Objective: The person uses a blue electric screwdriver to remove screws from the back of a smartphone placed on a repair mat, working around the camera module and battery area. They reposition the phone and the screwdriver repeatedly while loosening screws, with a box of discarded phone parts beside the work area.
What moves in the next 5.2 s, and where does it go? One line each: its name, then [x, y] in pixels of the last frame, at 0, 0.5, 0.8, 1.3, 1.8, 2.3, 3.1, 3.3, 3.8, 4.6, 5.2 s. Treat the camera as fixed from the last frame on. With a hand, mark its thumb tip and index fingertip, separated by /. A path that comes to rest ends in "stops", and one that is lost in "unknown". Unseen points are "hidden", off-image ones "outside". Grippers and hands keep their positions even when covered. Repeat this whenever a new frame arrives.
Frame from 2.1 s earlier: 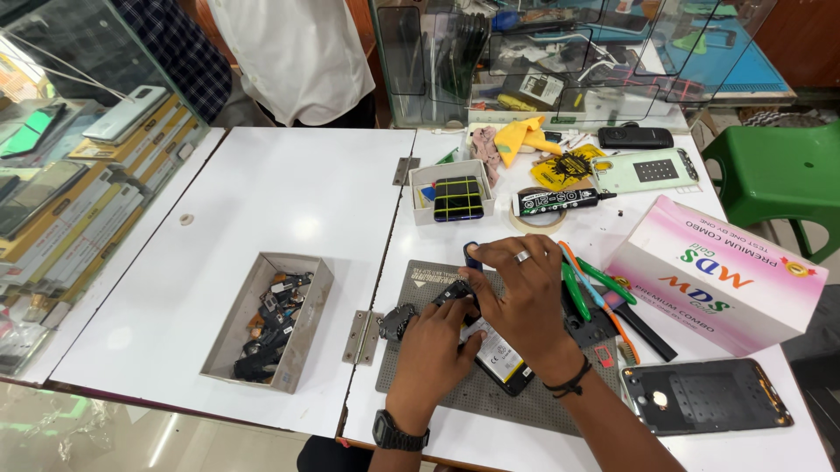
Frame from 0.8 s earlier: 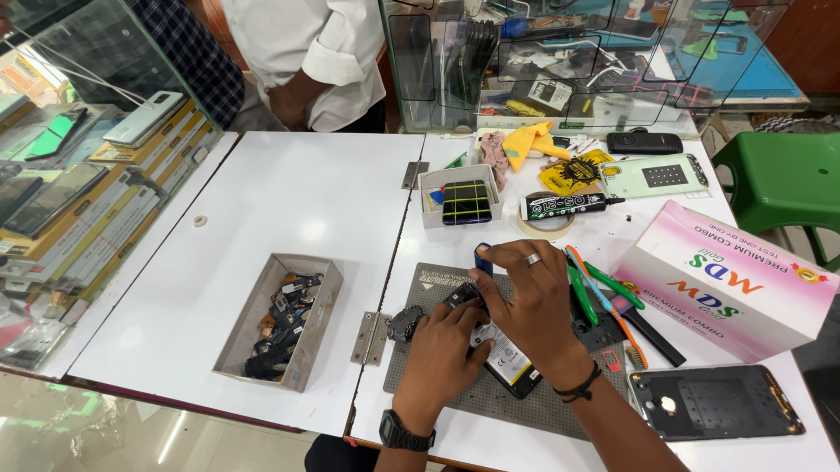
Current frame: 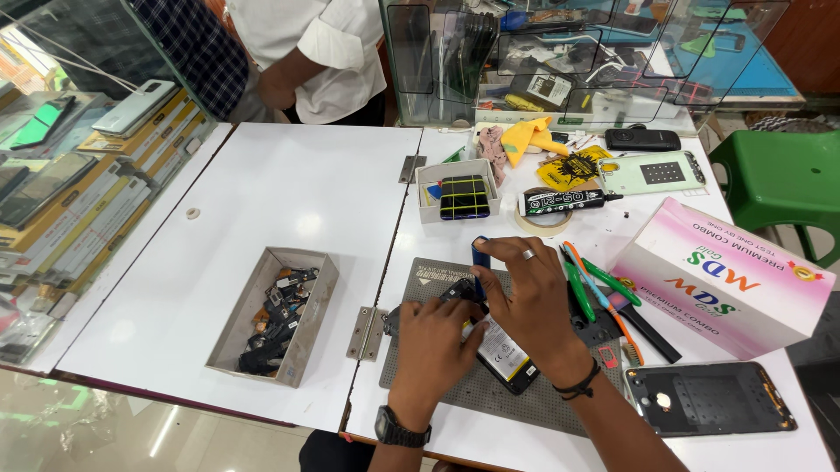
blue electric screwdriver: [480, 262] [501, 257] [507, 256] [503, 254] [496, 255] [494, 254] [493, 254] [492, 253] stops
left hand: [481, 325]/[474, 319] [438, 306]/[437, 299] [427, 343]/[418, 338] [423, 348]/[398, 306] [422, 354]/[418, 322] [437, 360]/[427, 357] [418, 346]/[407, 302] [416, 339]/[412, 301] [414, 329]/[414, 304] [403, 320]/[404, 306] [411, 325]/[411, 318]
right hand: [476, 268]/[482, 244] [490, 269]/[508, 234] [493, 272]/[520, 232] [491, 272]/[513, 223] [489, 275]/[505, 224] [485, 276]/[505, 227] [485, 277]/[505, 228] [486, 278]/[504, 229] [481, 278]/[503, 228] [476, 279]/[496, 230] [472, 276]/[493, 230]

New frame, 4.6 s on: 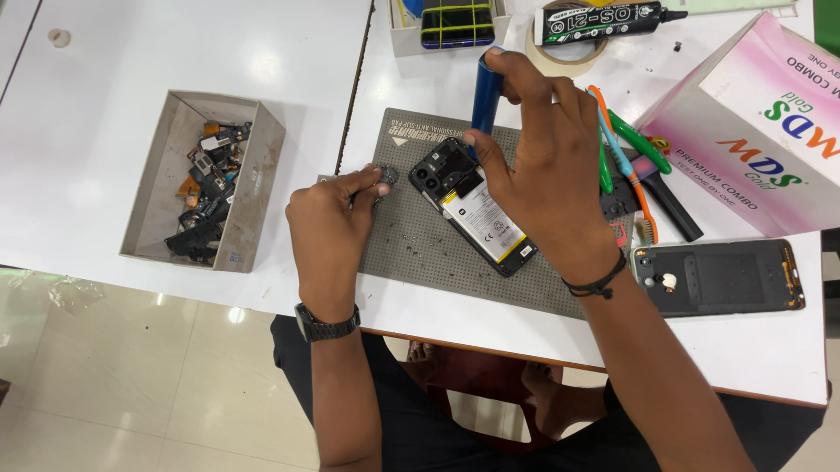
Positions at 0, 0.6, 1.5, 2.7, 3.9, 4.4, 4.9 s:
left hand: [377, 185]/[378, 168] [388, 191]/[387, 182] [415, 226]/[404, 219] [415, 224]/[409, 216] [402, 195]/[394, 189] [409, 202]/[414, 189] [443, 221]/[420, 216]

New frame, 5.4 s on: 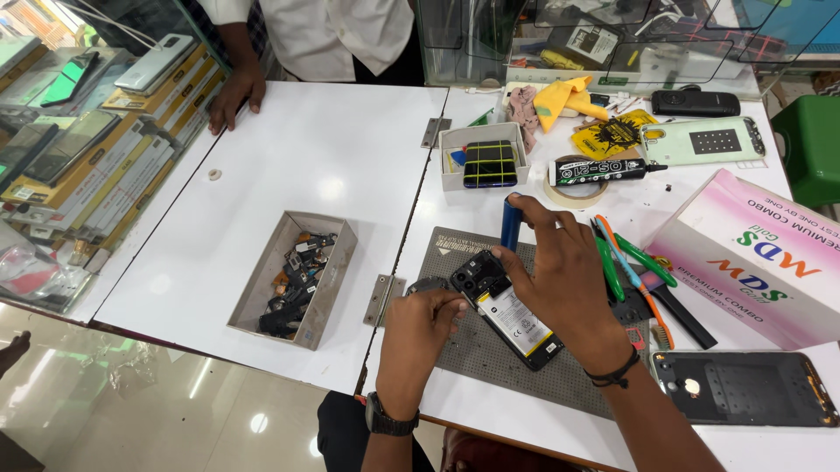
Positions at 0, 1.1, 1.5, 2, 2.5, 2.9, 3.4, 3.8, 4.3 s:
left hand: [464, 303]/[463, 301] [452, 295]/[459, 286] [458, 294]/[462, 290] [455, 291]/[451, 296] [464, 292]/[450, 313] [465, 294]/[447, 324] [463, 293]/[451, 300] [460, 286]/[448, 304] [459, 294]/[445, 305]

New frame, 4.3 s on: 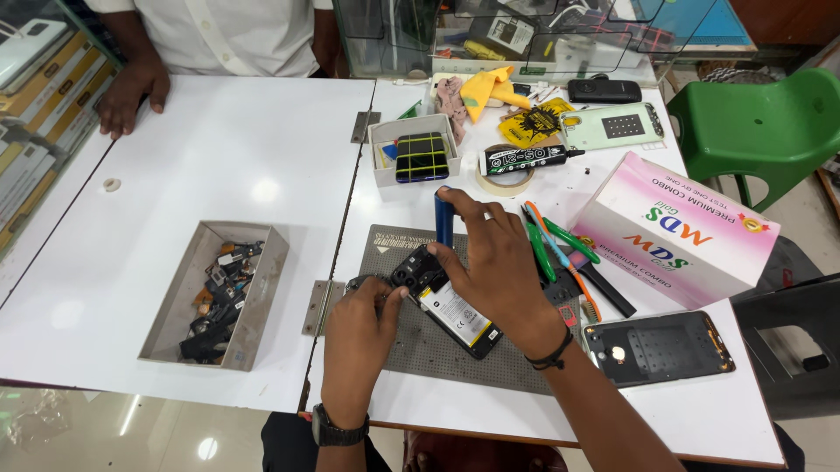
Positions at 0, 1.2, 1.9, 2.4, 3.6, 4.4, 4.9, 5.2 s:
blue electric screwdriver: [444, 223] [459, 212] [459, 213] [453, 215] [463, 213] [459, 221] [483, 243] [482, 305]
left hand: [404, 290]/[391, 302] [435, 296]/[420, 301] [428, 284]/[422, 287] [420, 287]/[413, 299] [420, 267]/[418, 270] [421, 275]/[408, 262] [434, 282]/[409, 274] [435, 290]/[412, 276]
right hand: [434, 248]/[445, 192] [451, 237]/[466, 180] [450, 237]/[466, 181] [442, 241]/[456, 185] [451, 233]/[474, 179] [455, 225]/[473, 185] [481, 234]/[486, 199] [425, 268]/[419, 257]

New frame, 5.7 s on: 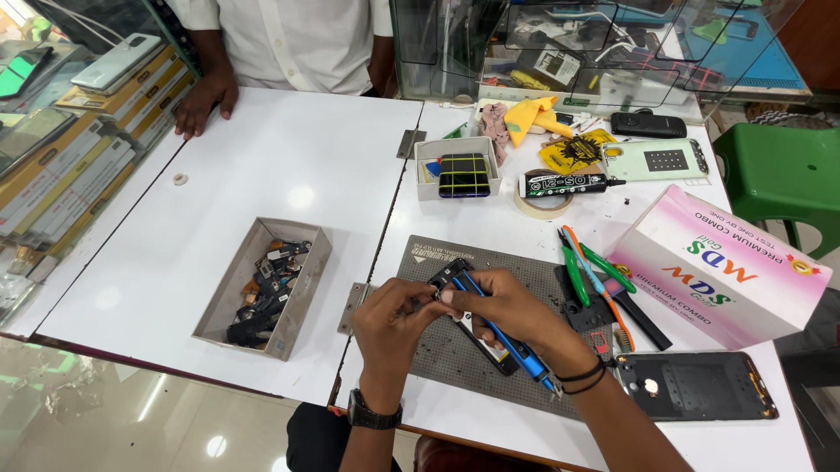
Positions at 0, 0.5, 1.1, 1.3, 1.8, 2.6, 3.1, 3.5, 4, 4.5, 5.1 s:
blue electric screwdriver: [505, 334] [510, 319] [489, 295] [481, 287] [467, 297] [570, 250] [550, 236] [540, 230] [515, 231] stops
left hand: [453, 305]/[431, 290] [454, 303]/[449, 289] [448, 307]/[444, 303] [439, 298]/[429, 295] [432, 294]/[423, 288] [424, 288]/[423, 283] [419, 277]/[419, 274] [421, 276]/[419, 270] [401, 279]/[406, 272] stops
right hand: [446, 296]/[450, 309] [457, 298]/[459, 301] [462, 295]/[473, 295] [459, 294]/[476, 299] [452, 311]/[470, 313] [538, 239]/[551, 237] [522, 237]/[538, 226] [512, 227]/[529, 224] [494, 227]/[512, 223] stops

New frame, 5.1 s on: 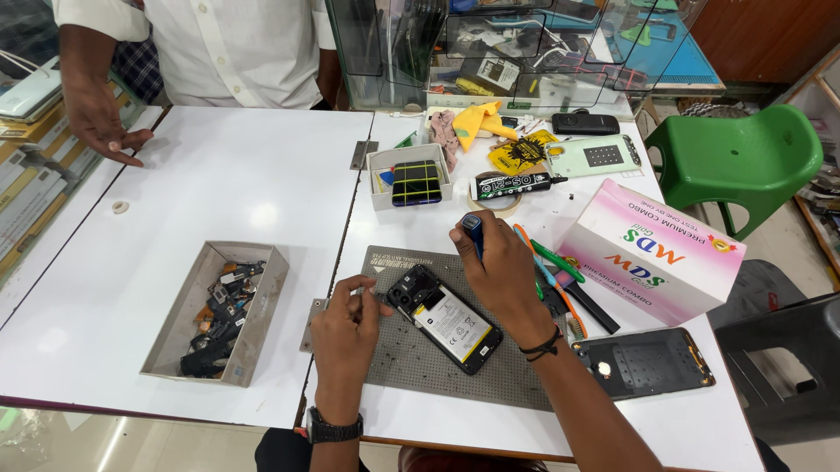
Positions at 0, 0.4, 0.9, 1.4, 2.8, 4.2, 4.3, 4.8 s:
left hand: [369, 290]/[371, 283] [369, 290]/[373, 275] [374, 290]/[366, 265] [385, 289]/[382, 282] [370, 287]/[376, 278] [371, 299]/[378, 279] [373, 298]/[382, 283] [395, 320]/[389, 318]

